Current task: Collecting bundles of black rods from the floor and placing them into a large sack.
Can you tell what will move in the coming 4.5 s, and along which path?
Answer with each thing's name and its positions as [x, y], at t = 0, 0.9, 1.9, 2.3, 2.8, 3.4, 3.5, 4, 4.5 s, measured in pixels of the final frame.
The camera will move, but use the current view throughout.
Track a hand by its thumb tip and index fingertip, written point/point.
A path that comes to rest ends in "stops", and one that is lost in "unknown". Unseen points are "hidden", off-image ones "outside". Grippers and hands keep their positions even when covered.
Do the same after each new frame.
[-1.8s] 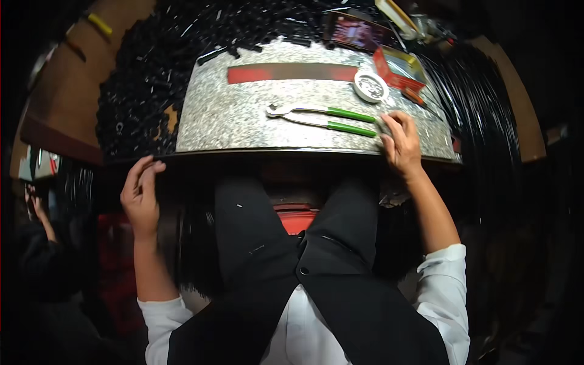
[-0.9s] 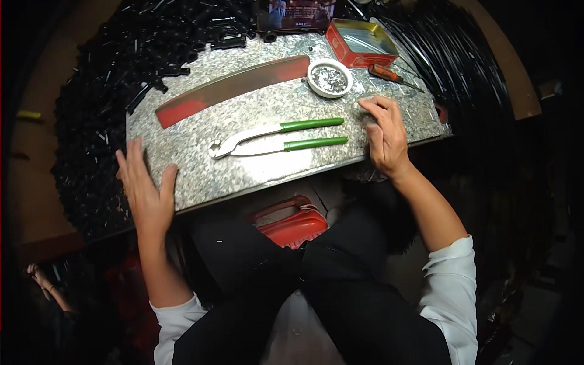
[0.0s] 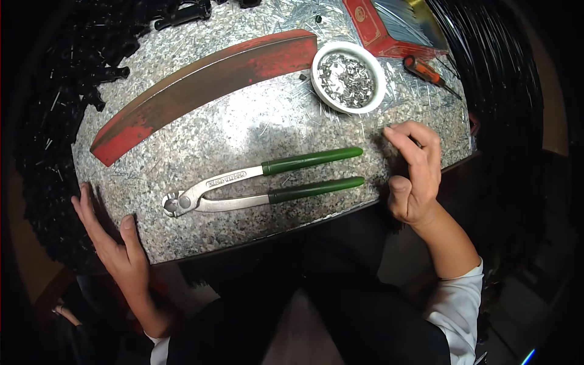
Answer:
red plastic stool with pink mesh seat: [276, 219] [276, 219] [276, 219] [276, 219] [286, 257] [294, 332] [283, 344] [282, 362] [292, 344]
left hand: [123, 213]/[85, 188] [120, 219]/[89, 202] [108, 200]/[74, 192] [175, 236]/[137, 241] [295, 266]/[277, 263] [313, 363]/outside outside outside [293, 364]/outside
right hand: [385, 181]/[388, 128] [359, 212]/[353, 165] [378, 160]/[368, 128] [358, 129]/[366, 90] [356, 125]/[354, 97] [348, 122]/[349, 85] [345, 119]/[346, 85] [353, 106]/[352, 72] [372, 103]/[380, 61]

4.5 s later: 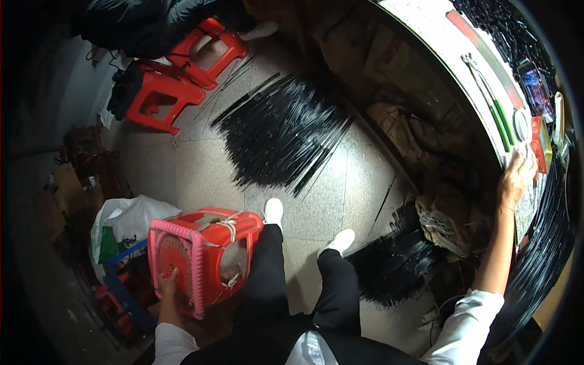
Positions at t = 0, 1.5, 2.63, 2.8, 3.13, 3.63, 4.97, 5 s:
red plastic stool with pink mesh seat: [203, 257] [208, 208] stops
bundle of black rods: hidden [312, 150] [309, 140] [329, 129] [362, 144] [386, 160] [358, 161] [358, 161]
left hand: [176, 269]/[166, 274] [312, 154]/[294, 134] [306, 142]/[302, 137] [324, 143]/[321, 132] [351, 167]/[352, 148] [365, 186]/[367, 169] [355, 173]/[360, 141] [355, 172]/[360, 141]
right hand: [517, 151]/[528, 145] [329, 135]/[318, 138] [314, 135]/[308, 133] [331, 138]/[326, 130] [357, 160]/[354, 145] [367, 184]/[378, 166] [358, 182]/[373, 164] [356, 183]/[374, 165]

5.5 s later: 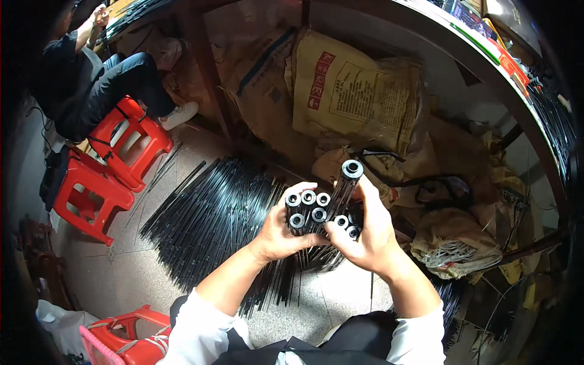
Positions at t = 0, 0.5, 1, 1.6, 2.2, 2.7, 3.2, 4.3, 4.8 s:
bundle of black rods: [324, 217] [325, 217] [307, 239] [336, 238] [364, 247] [347, 247] [381, 233] [433, 312] [426, 307]
left hand: [324, 241]/[315, 187] [322, 232]/[317, 200] [197, 197]/[192, 191] [331, 269]/[318, 214] [340, 277]/[342, 230] [328, 267]/[334, 245] [349, 266]/[361, 237] [394, 323]/[384, 308] [364, 321]/[357, 308]
right hand: [329, 227]/[346, 178] [340, 220]/[333, 197] [393, 205]/[393, 192] [344, 252]/[344, 212] [340, 285]/[380, 213] [324, 272]/[374, 217] [348, 261]/[387, 193] [396, 312]/[398, 293] [403, 313]/[404, 293]

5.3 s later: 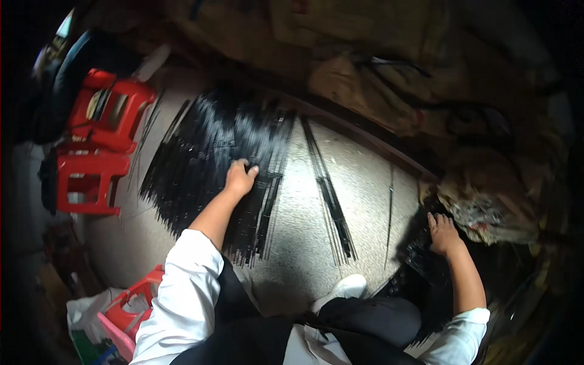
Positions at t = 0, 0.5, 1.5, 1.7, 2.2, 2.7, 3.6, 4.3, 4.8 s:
bundle of black rods: hidden [255, 179] [282, 186] [298, 198] [313, 208] [294, 208] [421, 165] [371, 236] [358, 231]
thin set of black rods: [328, 193] [318, 187] hidden hidden hidden hidden hidden hidden hidden
left hand: [257, 169]/[245, 161] [247, 172]/[216, 156] [296, 192]/[268, 173] [291, 179]/[267, 167] [314, 204]/[312, 192] [294, 208]/[286, 181] [349, 246]/[347, 198] [357, 253]/[354, 200] [352, 252]/[357, 183]
right hand: [432, 243]/[431, 212] [316, 199]/[326, 189] [295, 197]/[294, 199] [301, 206]/[309, 212] [315, 201]/[317, 205] [297, 194]/[301, 191] [340, 249]/[354, 208] [377, 287]/[417, 221] [363, 262]/[408, 204]

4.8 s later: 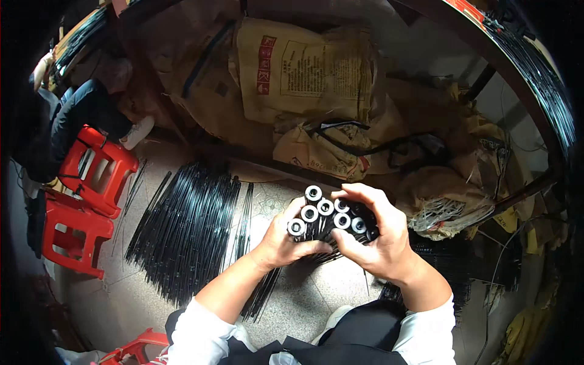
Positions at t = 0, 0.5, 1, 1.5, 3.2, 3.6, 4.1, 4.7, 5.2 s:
bundle of black rods: [328, 224] [285, 218] [317, 224] [338, 202] [352, 194] [462, 232] [452, 276] [423, 288] [380, 295]
small bunch of black rods: [265, 285] [265, 285] [274, 243] [277, 248] hidden hidden hidden hidden hidden
left hand: [330, 250]/[322, 203] [342, 257]/[334, 199] [290, 231]/[271, 222] [274, 257]/[269, 250] [370, 177]/[359, 149] [429, 230]/[422, 241] [407, 299]/[407, 318] [399, 325]/[386, 327] [258, 245]/[242, 242]
right hand: [336, 233]/[346, 187] [316, 264]/[311, 188] [355, 249]/[386, 222] [369, 217]/[395, 195] [379, 192]/[373, 163] [419, 225]/[418, 222] [400, 300]/[398, 299] [405, 306]/[408, 285] [346, 278]/[344, 260]

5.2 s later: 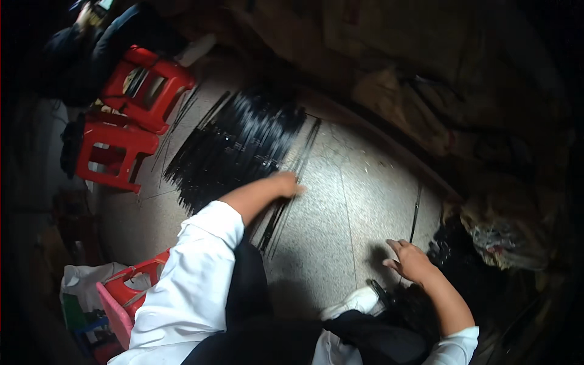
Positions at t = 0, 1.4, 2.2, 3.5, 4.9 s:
bundle of black rods: hidden [300, 198] [316, 212] [361, 121] [314, 223]
left hand: [306, 192]/[290, 182] [309, 188]/[293, 173] [320, 206]/[306, 186] [310, 272]/[252, 158] [316, 247]/[330, 208]
right hand: [385, 263]/[392, 242] [309, 190]/[306, 195] [318, 210]/[317, 209] [253, 264]/[281, 185] [316, 262]/[309, 223]

